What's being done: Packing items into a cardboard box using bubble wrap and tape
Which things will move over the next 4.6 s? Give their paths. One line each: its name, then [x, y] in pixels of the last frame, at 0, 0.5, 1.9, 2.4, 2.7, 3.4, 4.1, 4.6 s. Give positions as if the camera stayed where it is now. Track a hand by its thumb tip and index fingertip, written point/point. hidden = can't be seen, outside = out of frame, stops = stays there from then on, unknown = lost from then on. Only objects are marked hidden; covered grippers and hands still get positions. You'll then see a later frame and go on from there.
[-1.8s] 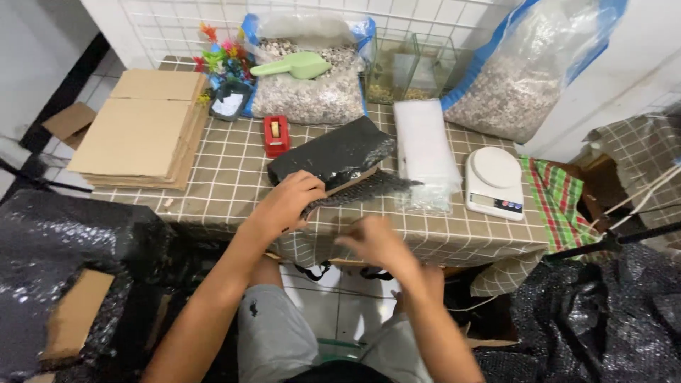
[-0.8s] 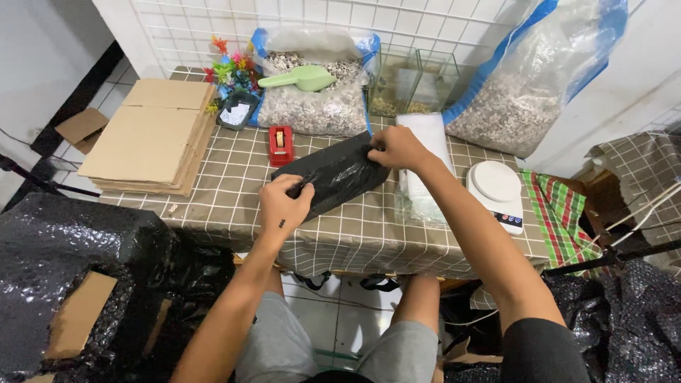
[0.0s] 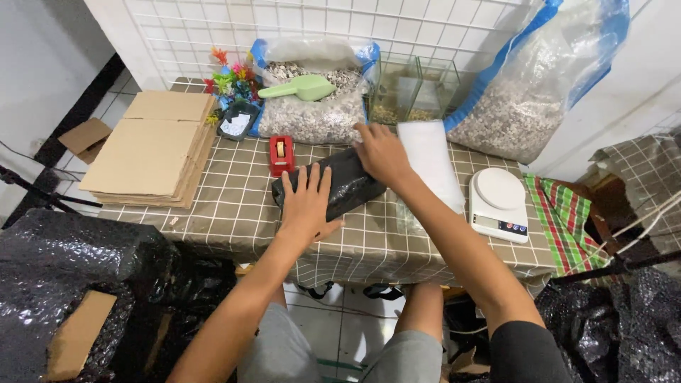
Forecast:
box wrapped in black bubble wrap: [331, 184] [338, 193] [336, 191] [336, 195] [337, 194] [332, 194] [333, 195] [339, 198]
left hand: [341, 226]/[328, 171] [315, 221]/[330, 165] [278, 160]/[280, 164] [278, 170]/[281, 172] [272, 171]/[276, 171] [340, 175]/[344, 176] [339, 182]/[340, 185] [335, 172]/[312, 157]
right hand: [356, 146]/[353, 128] [342, 167]/[345, 164] [326, 212]/[338, 171] [328, 214]/[345, 172] [348, 186]/[343, 168] [351, 179]/[353, 154] stops

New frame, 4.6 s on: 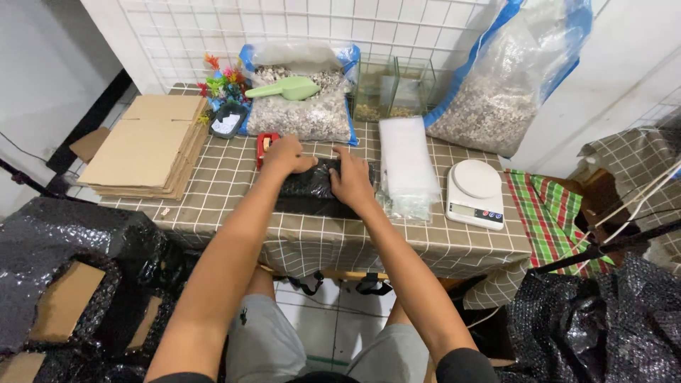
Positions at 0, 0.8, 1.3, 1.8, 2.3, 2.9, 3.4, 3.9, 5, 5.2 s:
box wrapped in black bubble wrap: [321, 187] [318, 180] [321, 183] [319, 177] [248, 282] [155, 198] [10, 214] [31, 200] [50, 217] [50, 217]
left hand: [315, 161]/[294, 148] [255, 148]/[248, 138] [284, 167]/[273, 165] [290, 168]/[280, 175] [183, 292]/[148, 265] outside outside outside outside outside
right hand: [333, 171]/[334, 147] [391, 153]/[381, 138] [375, 178]/[374, 182] [349, 175]/[366, 180] [361, 241]/[331, 232] [233, 204]/[236, 177] [57, 200]/[95, 199] [75, 187]/[110, 178] [188, 192]/[193, 183] [132, 374]/[131, 380]

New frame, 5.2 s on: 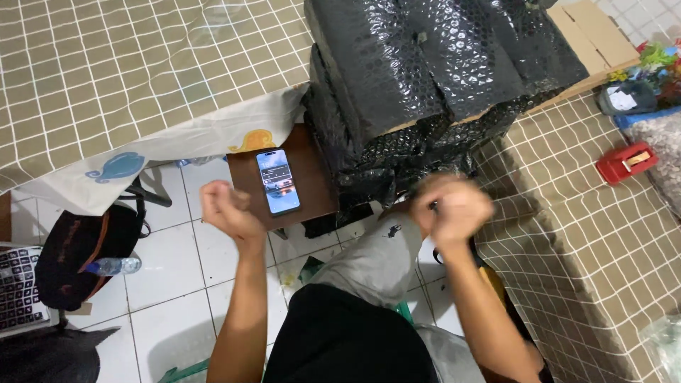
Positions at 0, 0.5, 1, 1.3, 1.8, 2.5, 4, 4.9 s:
plain brown cardboard box: [591, 40] [591, 40] [591, 40] [591, 40] [591, 40] [548, 46] outside outside
left hand: [224, 189]/[233, 192] [393, 212]/[428, 266] [389, 205]/[417, 241] [435, 205]/[452, 235] [619, 257]/[612, 272] [534, 95]/[537, 67] outside outside
right hand: [461, 210]/[435, 204] [362, 317]/[369, 316] [406, 221]/[376, 266] [425, 233]/[416, 252] [580, 277]/[559, 273] outside outside outside

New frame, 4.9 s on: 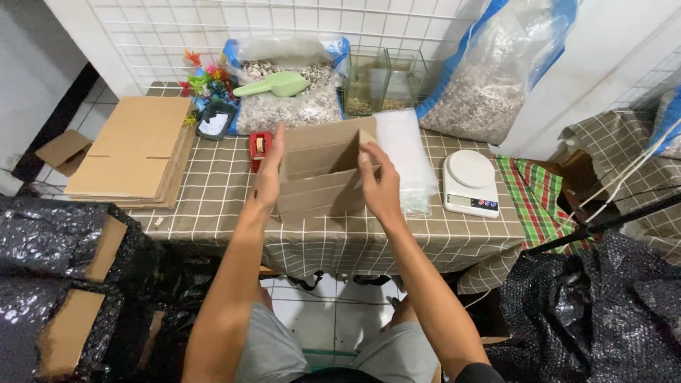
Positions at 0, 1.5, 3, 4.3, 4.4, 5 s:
plain brown cardboard box: [322, 170] [320, 181] [319, 185] [317, 181] [318, 180] [323, 183]
left hand: [283, 144]/[281, 122] [279, 166]/[287, 147] [273, 177]/[283, 168] [275, 179]/[280, 177] [277, 179]/[282, 178] [258, 151]/[260, 166]
right hand: [360, 155]/[356, 147] [372, 160]/[365, 149] [379, 171]/[372, 165] [356, 187]/[375, 177] [356, 187]/[375, 177] [359, 192]/[380, 181]

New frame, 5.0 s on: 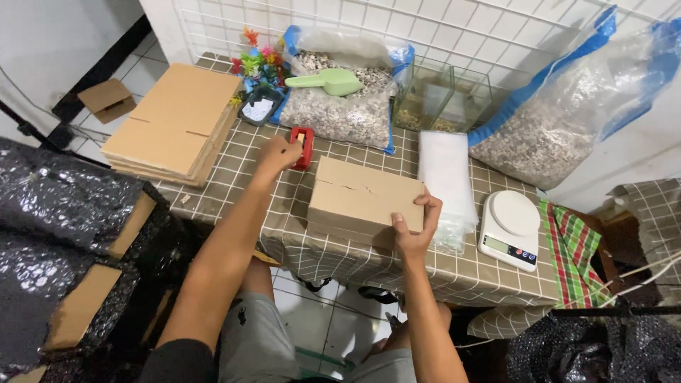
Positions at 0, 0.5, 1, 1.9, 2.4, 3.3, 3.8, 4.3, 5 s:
plain brown cardboard box: [367, 202] [378, 211] [388, 223] [392, 252] [391, 249] [394, 262] [388, 263] [395, 260] [396, 261]
left hand: [298, 145]/[296, 160] [301, 150]/[293, 151] [297, 163]/[299, 164] [319, 203]/[311, 180] [312, 204]/[303, 181] [316, 241]/[322, 215] [323, 235]/[309, 199] [296, 241]/[304, 208] [318, 242]/[322, 215]
right hand: [397, 215]/[421, 208] [417, 232]/[441, 224] [426, 248]/[452, 238] [418, 287]/[464, 270] [420, 286]/[462, 270] [407, 297]/[461, 282] [401, 301]/[453, 286] [405, 300]/[458, 287] [404, 302]/[460, 292]

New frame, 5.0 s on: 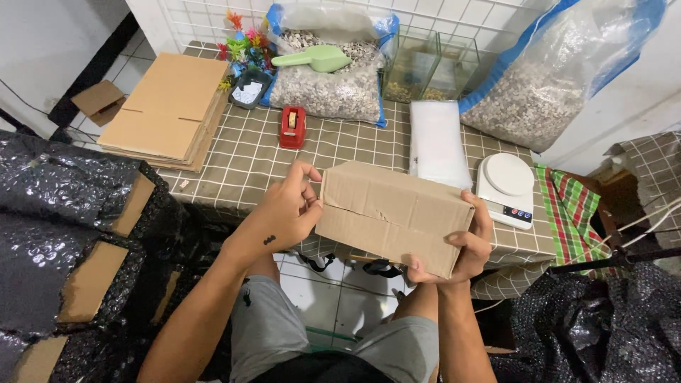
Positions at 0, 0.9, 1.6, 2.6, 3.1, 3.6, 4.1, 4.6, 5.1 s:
plain brown cardboard box: [393, 218] [396, 217] [396, 218] [396, 218] [397, 217] [399, 220] [396, 223] [403, 237] [402, 243]
left hand: [316, 207]/[318, 181] [308, 207]/[311, 215] [314, 200]/[311, 214] [314, 200]/[315, 214] [322, 203]/[314, 210] [326, 203]/[313, 208] [335, 217]/[315, 168] [334, 219]/[331, 181] [315, 223]/[331, 185]
right hand: [402, 256]/[456, 241] [407, 251]/[459, 237] [406, 255]/[460, 239] [408, 254]/[459, 237] [408, 255]/[461, 237] [411, 258]/[465, 243] [410, 265]/[463, 248] [416, 283]/[470, 261] [422, 288]/[473, 268]

